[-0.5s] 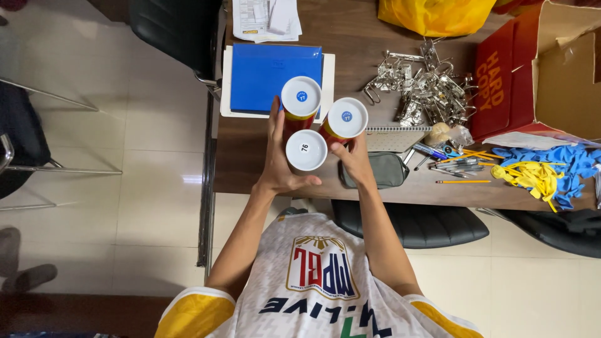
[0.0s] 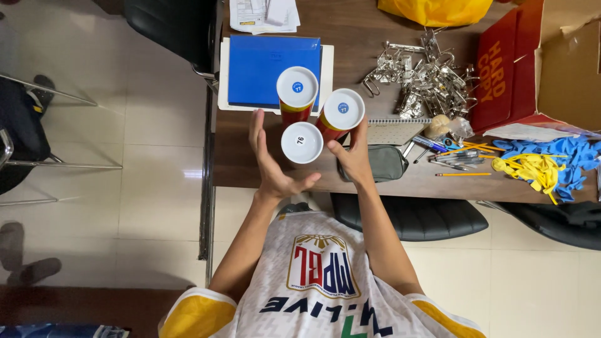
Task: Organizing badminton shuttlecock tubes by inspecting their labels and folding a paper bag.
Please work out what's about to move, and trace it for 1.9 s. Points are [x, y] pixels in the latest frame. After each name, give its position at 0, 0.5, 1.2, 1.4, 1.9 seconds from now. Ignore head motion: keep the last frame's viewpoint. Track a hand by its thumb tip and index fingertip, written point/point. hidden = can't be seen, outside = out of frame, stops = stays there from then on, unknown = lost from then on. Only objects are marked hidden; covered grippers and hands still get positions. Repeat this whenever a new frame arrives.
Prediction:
red shuttlecock tube with blue sticker on white cap: [339, 115] [323, 128] stops
left hand: [321, 178]/[261, 127] [357, 233]/[331, 217] [512, 261]/[519, 255] [542, 268]/[555, 269] outside
right hand: [327, 143]/[352, 104] [374, 173]/[394, 160] [519, 270]/[534, 269] [527, 278]/[540, 275] [595, 251]/outside

